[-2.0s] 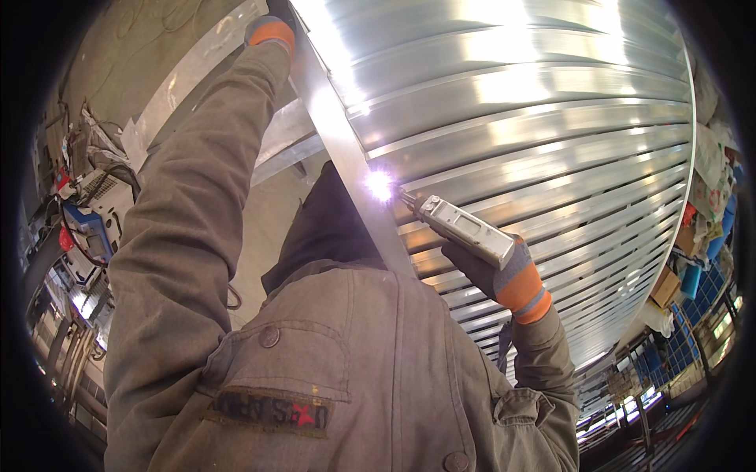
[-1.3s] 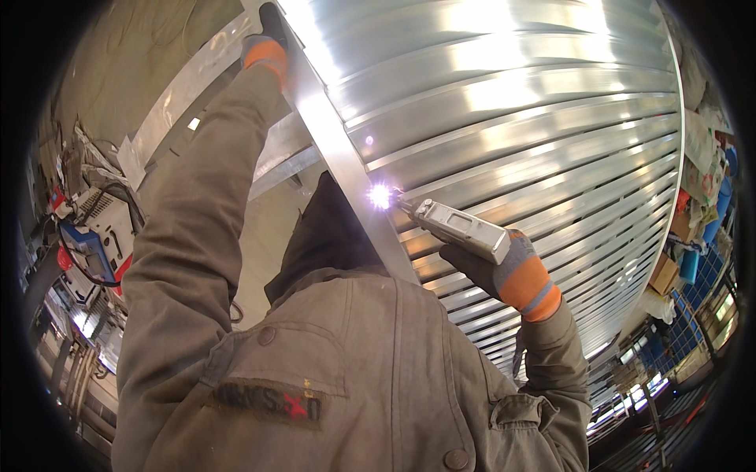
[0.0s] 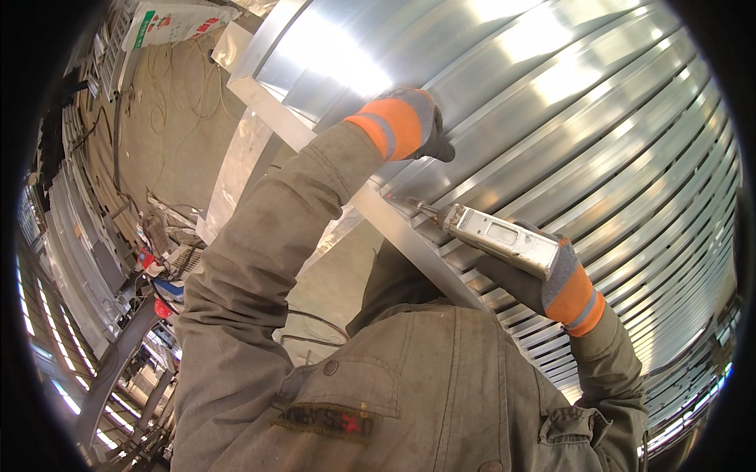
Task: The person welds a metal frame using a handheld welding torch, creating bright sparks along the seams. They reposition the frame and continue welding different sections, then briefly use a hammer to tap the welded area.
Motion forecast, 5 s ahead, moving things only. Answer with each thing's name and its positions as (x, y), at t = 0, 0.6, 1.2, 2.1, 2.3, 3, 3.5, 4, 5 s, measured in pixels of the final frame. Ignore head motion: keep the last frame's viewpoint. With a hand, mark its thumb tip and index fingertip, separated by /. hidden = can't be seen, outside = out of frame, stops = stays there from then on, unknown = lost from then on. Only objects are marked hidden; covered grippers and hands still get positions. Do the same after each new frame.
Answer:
silver handheld welding torch: (496, 236) (500, 239) (493, 245) (494, 261) (498, 268) (499, 269) (502, 267) (502, 269) (513, 250)
left hand: (445, 158)/(418, 149) (450, 159)/(423, 152) (447, 156)/(419, 157) (451, 165)/(422, 160) (449, 168)/(422, 160) (454, 168)/(420, 169) (450, 169)/(419, 167) (454, 169)/(423, 171) (255, 111)/(272, 130)
right hand: (488, 270)/(484, 241) (491, 271)/(487, 242) (486, 280)/(480, 249) (482, 292)/(482, 271) (490, 298)/(492, 275) (492, 300)/(497, 276) (503, 300)/(494, 278) (495, 307)/(497, 280) (505, 288)/(493, 263)

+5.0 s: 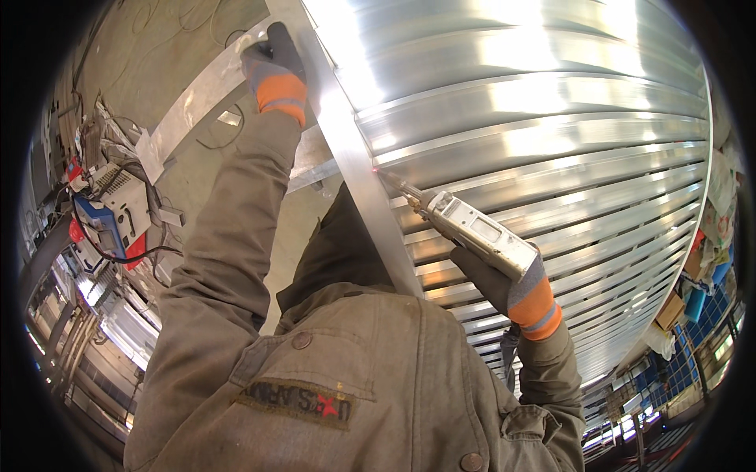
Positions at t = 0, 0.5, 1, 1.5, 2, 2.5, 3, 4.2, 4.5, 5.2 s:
silver handheld welding torch: (477, 231) (479, 231) (480, 231) (483, 236) (485, 239) (483, 242) (492, 244) (487, 233) stops
left hand: (279, 22)/(278, 49) (317, 94)/(302, 89) (315, 97)/(307, 92) (315, 94)/(306, 88) (320, 92)/(312, 87) (322, 90)/(314, 85) (329, 84)/(322, 80) (319, 92)/(313, 89) (304, 67)/(311, 60) (317, 86)/(311, 86)
right hand: (460, 264)/(456, 238) (462, 263)/(457, 236) (464, 266)/(461, 238) (469, 269)/(463, 244) (471, 268)/(469, 245) (470, 271)/(465, 248) (472, 272)/(471, 248) (467, 263)/(467, 237) stops

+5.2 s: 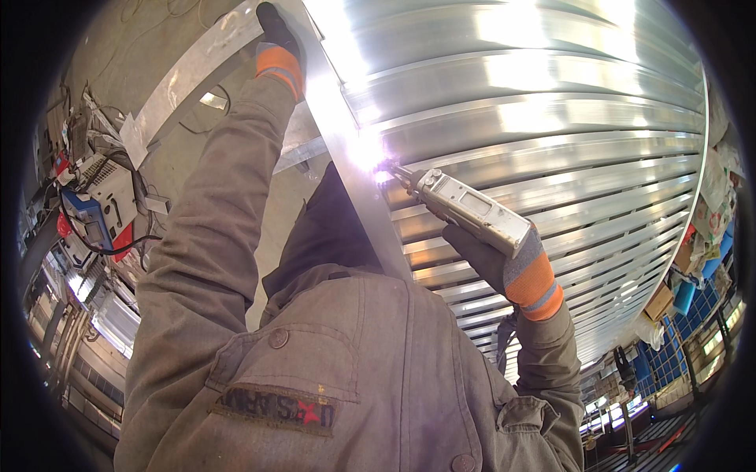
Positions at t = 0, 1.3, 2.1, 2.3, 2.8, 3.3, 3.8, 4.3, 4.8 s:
silver handheld welding torch: (470, 209) (471, 213) (487, 202) (500, 191) (473, 176) (467, 164) (458, 158) (444, 160) (442, 163)
left hand: (293, 65)/(287, 65) (312, 70)/(281, 56) (307, 33)/(289, 44) (276, 7)/(269, 24) (409, 43)/(392, 40) (415, 82)/(394, 66) stops
right hand: (451, 242)/(451, 213) (453, 248)/(448, 226) (462, 235)/(466, 207) (473, 226)/(476, 193) (450, 208)/(451, 173) (446, 193)/(444, 163) (439, 188)/(434, 159) (428, 196)/(425, 164) (426, 194)/(425, 162)

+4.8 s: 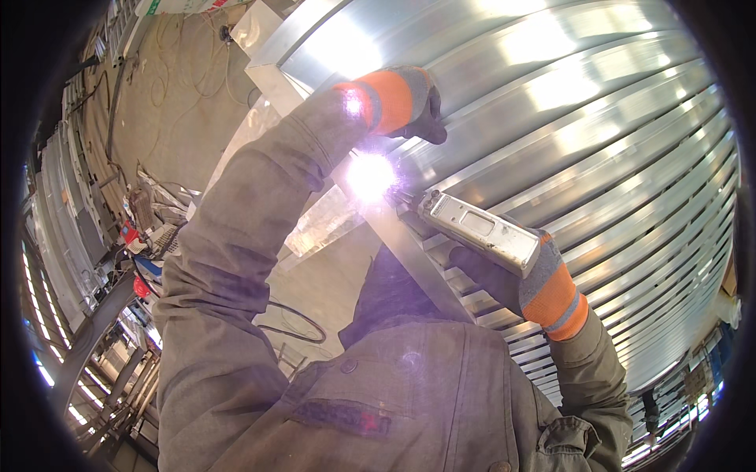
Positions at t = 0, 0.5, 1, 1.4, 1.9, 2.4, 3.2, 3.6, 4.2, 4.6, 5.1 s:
silver handheld welding torch: (476, 229) (478, 229) (480, 229) (481, 230) (484, 230) (488, 232) (496, 219) stops
left hand: (440, 139)/(414, 131) (444, 138)/(415, 130) (443, 137)/(418, 129) (441, 137)/(419, 128) (440, 137)/(419, 128) (444, 135)/(423, 126) (316, 46)/(317, 49) (280, 58)/(257, 56) (271, 79)/(254, 83) (277, 83)/(267, 83) (279, 80)/(277, 78)
right hand: (466, 262)/(460, 231) (466, 266)/(462, 238) (468, 262)/(462, 235) (469, 265)/(470, 236) (471, 266)/(472, 238) (478, 269)/(472, 238) (481, 260)/(469, 234) (478, 259)/(468, 232) (468, 258)/(468, 224) (470, 259)/(469, 226) (476, 261)/(470, 230)

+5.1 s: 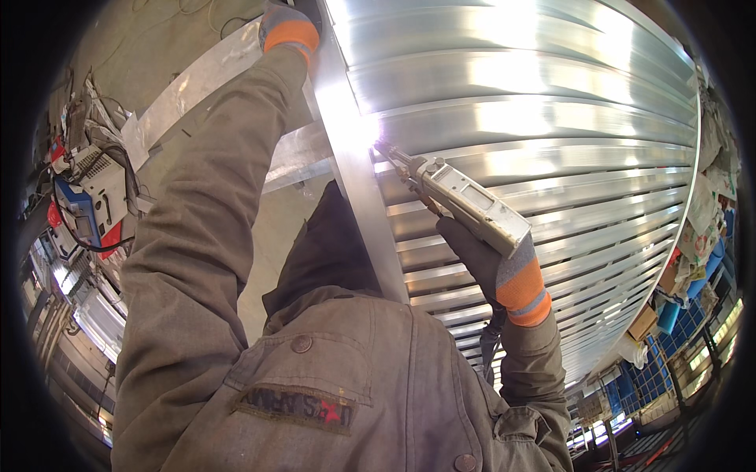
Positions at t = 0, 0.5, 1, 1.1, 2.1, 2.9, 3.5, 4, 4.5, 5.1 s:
silver handheld welding torch: (470, 204) (470, 206) (468, 207) (468, 208) (470, 212) (468, 206) (466, 192) (493, 202) (481, 198) (476, 155)
left hand: (275, 13)/(273, 11) (275, 16)/(272, 13) (278, 20)/(277, 18) (279, 20)/(277, 18) (275, 22)/(274, 15) (283, 17)/(279, 12) (300, 23)/(290, 20) (304, 8)/(285, 19) outside/(280, 4) (425, 56)/(408, 42)
right hand: (446, 235)/(445, 205) (442, 237)/(446, 206) (444, 235)/(443, 207) (443, 236)/(443, 208) (445, 242)/(441, 219) (441, 233)/(443, 211) (441, 219)/(443, 197) (467, 230)/(469, 198) (459, 228)/(461, 195) (456, 190)/(452, 156)

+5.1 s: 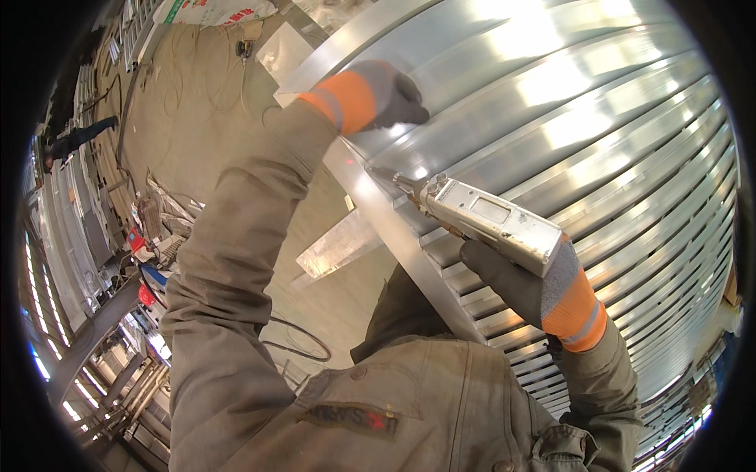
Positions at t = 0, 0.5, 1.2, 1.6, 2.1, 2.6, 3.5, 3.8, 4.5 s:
silver handheld welding torch: (489, 221) (489, 206) (478, 210) (472, 212) (469, 216) (472, 216) (477, 217) stops
left hand: (427, 123)/(411, 110) (440, 139)/(417, 130) (433, 135)/(415, 129) (435, 134)/(413, 131) (436, 130)/(416, 127) (438, 127)/(417, 123) (434, 123)/(410, 120) (436, 124)/(414, 121) (432, 125)/(410, 126)
right hand: (475, 263)/(469, 227) (475, 240)/(470, 212) (465, 244)/(457, 215) (458, 245)/(454, 220) (461, 253)/(444, 230) (463, 253)/(447, 231) (467, 255)/(451, 231) (469, 259)/(458, 229) (463, 254)/(459, 231)

